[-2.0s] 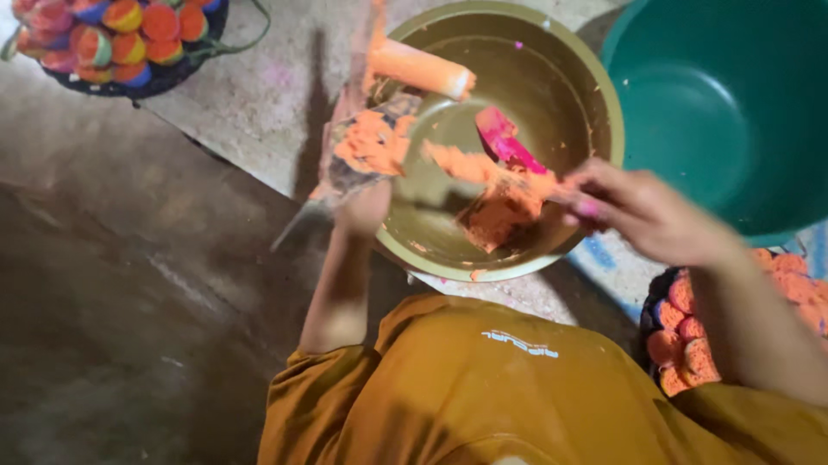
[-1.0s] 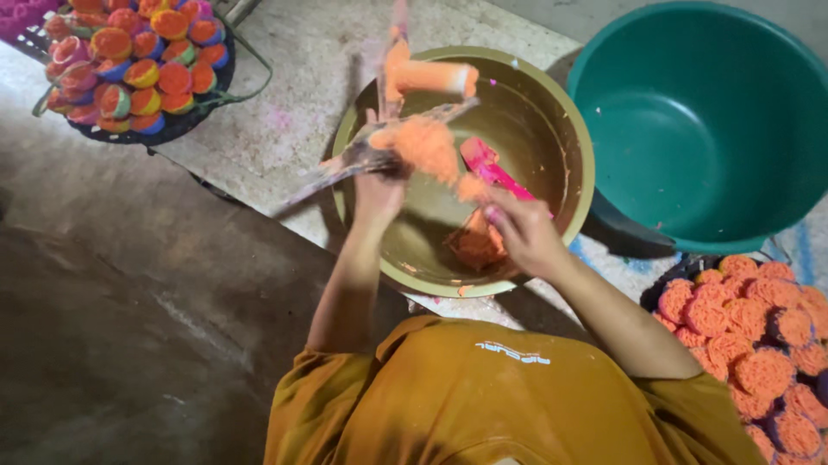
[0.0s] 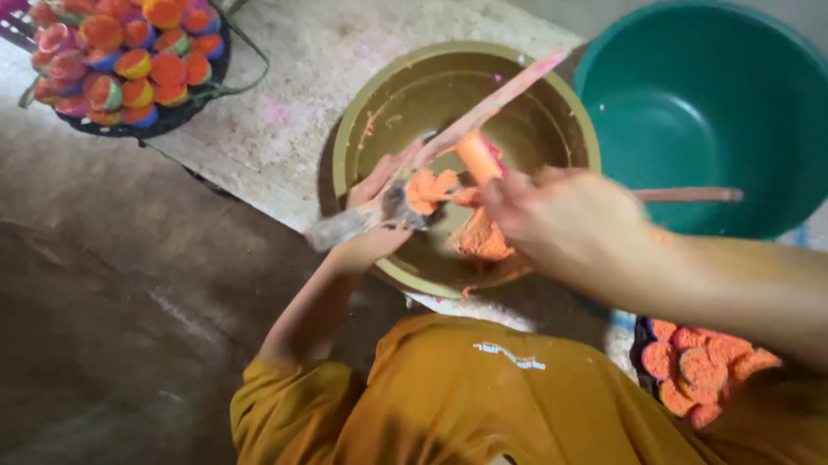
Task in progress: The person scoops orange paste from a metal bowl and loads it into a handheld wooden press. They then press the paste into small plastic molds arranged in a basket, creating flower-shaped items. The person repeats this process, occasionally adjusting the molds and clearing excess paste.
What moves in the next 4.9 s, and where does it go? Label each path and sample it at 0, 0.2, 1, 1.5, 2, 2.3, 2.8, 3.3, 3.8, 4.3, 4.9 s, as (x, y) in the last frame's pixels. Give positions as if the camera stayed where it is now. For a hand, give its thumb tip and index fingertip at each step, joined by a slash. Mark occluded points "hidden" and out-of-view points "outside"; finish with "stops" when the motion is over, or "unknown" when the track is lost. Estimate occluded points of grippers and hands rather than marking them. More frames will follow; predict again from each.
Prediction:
wooden hand press: (417, 183) (424, 188) (388, 151) (431, 167) (294, 141) (366, 160) (440, 182) (330, 151) (657, 317) (739, 425) outside
wooden stick: (589, 195) (546, 209) (495, 209) (545, 182) (544, 215) (496, 205) (576, 188) (554, 208) (484, 208) stops
left hand: (414, 177)/(427, 157) (406, 182)/(416, 153) (401, 159)/(380, 119) (433, 188)/(409, 131) (326, 157)/(314, 139) (391, 176)/(378, 152) (448, 192)/(438, 147) (362, 192)/(345, 165) (613, 354)/(636, 317) (701, 440)/(706, 417) outside
right hand: (518, 219)/(507, 196) (499, 228)/(494, 213) (480, 214)/(471, 196) (500, 203)/(495, 195) (525, 228)/(508, 197) (530, 226)/(521, 229) (525, 214)/(521, 204) (529, 221)/(523, 188) outside outside outside

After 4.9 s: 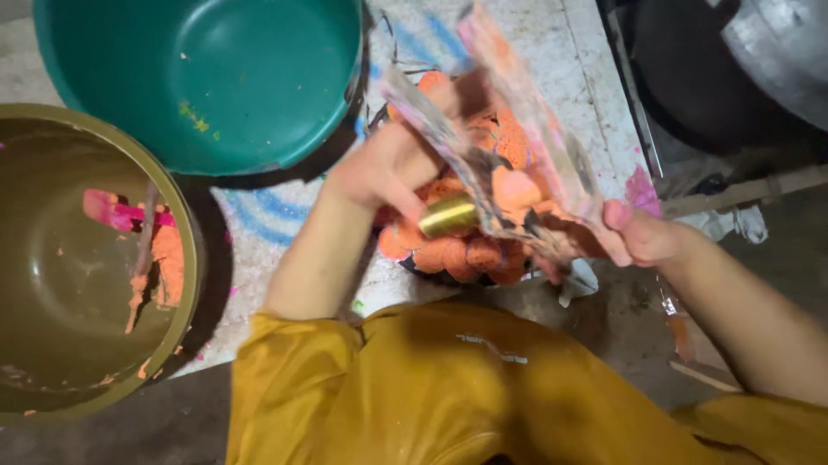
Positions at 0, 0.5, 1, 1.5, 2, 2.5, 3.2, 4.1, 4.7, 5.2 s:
wooden hand press: (520, 183) (509, 115) (509, 97) (542, 53) (515, 30) (437, 162) hidden hidden hidden hidden
left hand: (430, 207)/(493, 96) (389, 2)/(425, 18) outside (445, 110)/(435, 73) (383, 254)/(349, 209) (265, 388)/(247, 366) outside outside outside outside
right hand: (599, 215)/(529, 234) (568, 126)/(546, 175) (562, 115)/(549, 167) (572, 91)/(550, 110) (521, 60)/(562, 44) (401, 178)/(406, 124) outside outside outside outside

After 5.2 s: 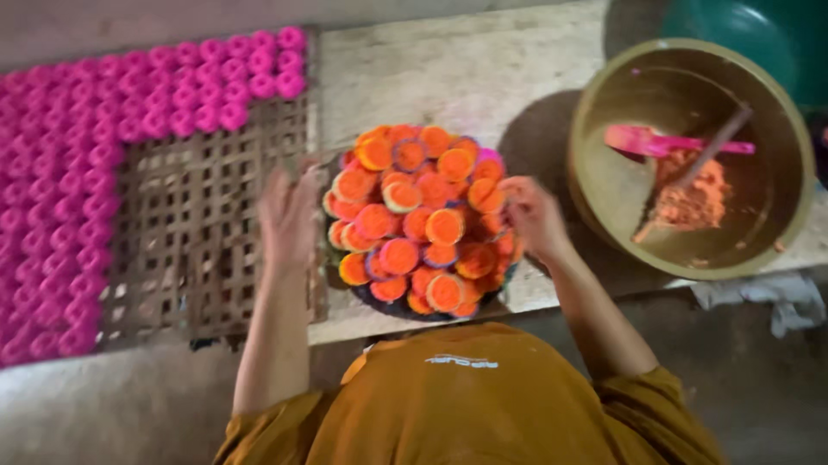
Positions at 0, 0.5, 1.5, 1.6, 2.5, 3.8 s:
green plastic basin: (757, 39) outside outside outside outside (548, 44)
black basket of colorful filled molds: (420, 222) (436, 215) stops
left hand: (310, 178)/(316, 164) (275, 296)/(249, 288) (272, 260)/(245, 242) (271, 253)/(248, 235) (580, 212)/(589, 205) (340, 193)/(369, 190)
right hand: (512, 207)/(507, 193) outside outside outside (507, 126)/(500, 103) (370, 221)/(374, 177)

